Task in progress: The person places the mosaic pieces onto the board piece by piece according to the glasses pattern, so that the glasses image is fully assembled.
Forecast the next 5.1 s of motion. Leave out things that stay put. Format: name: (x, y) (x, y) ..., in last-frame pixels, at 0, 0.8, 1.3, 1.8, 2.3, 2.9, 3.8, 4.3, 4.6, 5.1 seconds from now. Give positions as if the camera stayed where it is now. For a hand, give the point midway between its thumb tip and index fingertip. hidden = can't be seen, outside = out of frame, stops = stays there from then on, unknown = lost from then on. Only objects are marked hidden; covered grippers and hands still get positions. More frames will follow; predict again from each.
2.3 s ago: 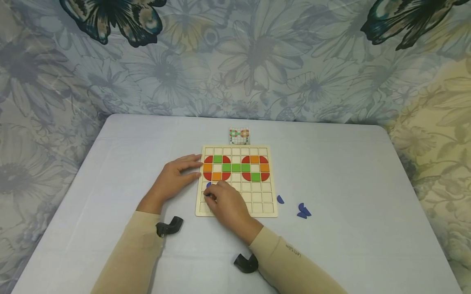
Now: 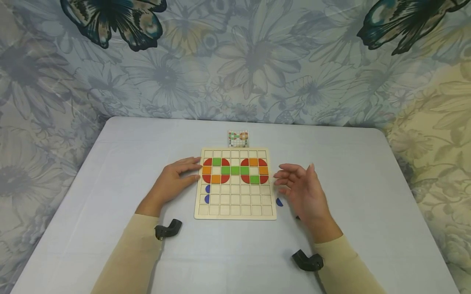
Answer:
blue semicircle mosaic piece: (279, 203) (279, 203) (279, 203) (277, 198) (278, 198) (278, 195) (279, 189) (273, 191) (268, 193) (256, 200)
right hand: (298, 166) (290, 182) (284, 195) (284, 200) (284, 200) (285, 198) (284, 192) (279, 194) (274, 197) (260, 204)

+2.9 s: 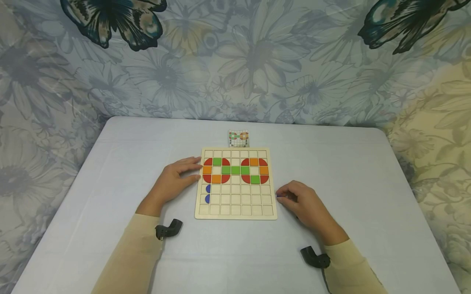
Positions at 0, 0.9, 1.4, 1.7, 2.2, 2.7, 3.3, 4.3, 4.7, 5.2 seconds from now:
blue semicircle mosaic piece: (279, 195) (279, 189) (274, 191) (269, 193) (256, 200) (244, 206) (237, 204) (215, 204) (214, 208) (216, 210)
right hand: (285, 197) (285, 191) (279, 193) (274, 196) (260, 204) (251, 211) (241, 207) (220, 208) (219, 211) (223, 212)

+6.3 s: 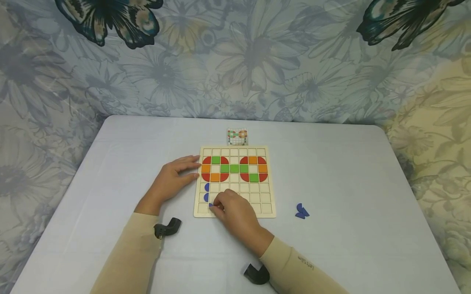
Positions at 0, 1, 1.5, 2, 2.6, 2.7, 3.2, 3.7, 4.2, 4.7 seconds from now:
blue semicircle mosaic piece: (299, 207) (299, 207) (299, 207) (299, 207) (299, 207) (299, 207) (299, 207) (302, 203) (306, 200) (308, 199)
right hand: (218, 210) (234, 180) (256, 174) (284, 172) (330, 173) (327, 175) (305, 201) (306, 204) (313, 201) (315, 201)

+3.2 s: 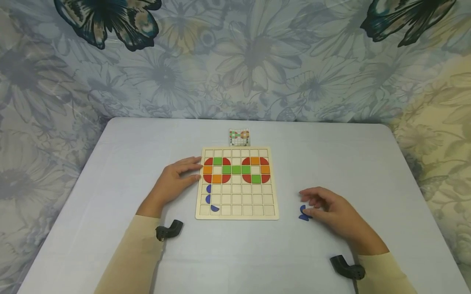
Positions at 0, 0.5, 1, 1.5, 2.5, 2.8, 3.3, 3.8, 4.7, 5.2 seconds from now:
blue semicircle mosaic piece: (302, 208) (305, 205) (310, 202) (312, 201) (301, 190) (289, 186) (273, 181) (263, 187) stops
right hand: (309, 203) (309, 205) (316, 203) (318, 203) (308, 194) (296, 189) (279, 183) (273, 189) (277, 189) (276, 188)

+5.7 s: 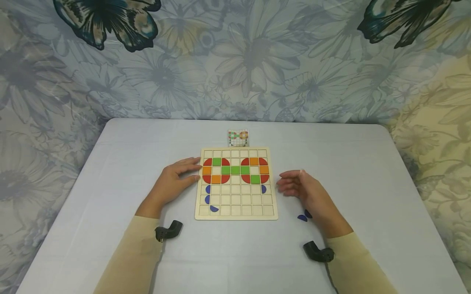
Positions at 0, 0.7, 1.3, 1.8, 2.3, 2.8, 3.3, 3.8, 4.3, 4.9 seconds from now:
blue semicircle mosaic piece: (308, 214) (308, 214) (308, 214) (307, 213) (307, 210) (308, 210) (308, 206) (312, 203) (311, 201) (297, 202)
right hand: (295, 174) (324, 182) (313, 211) (314, 213) (315, 213) (314, 213) (314, 210) (318, 206) (316, 205) (307, 204)

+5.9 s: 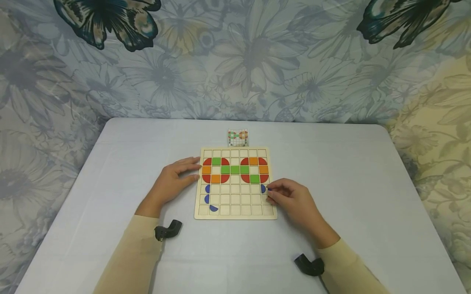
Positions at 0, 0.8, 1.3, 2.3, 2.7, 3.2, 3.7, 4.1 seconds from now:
blue semicircle mosaic piece: (269, 189) (265, 198) stops
right hand: (275, 192) (275, 197) (276, 202) (311, 181) (320, 192) (306, 215) (309, 218) (309, 210)

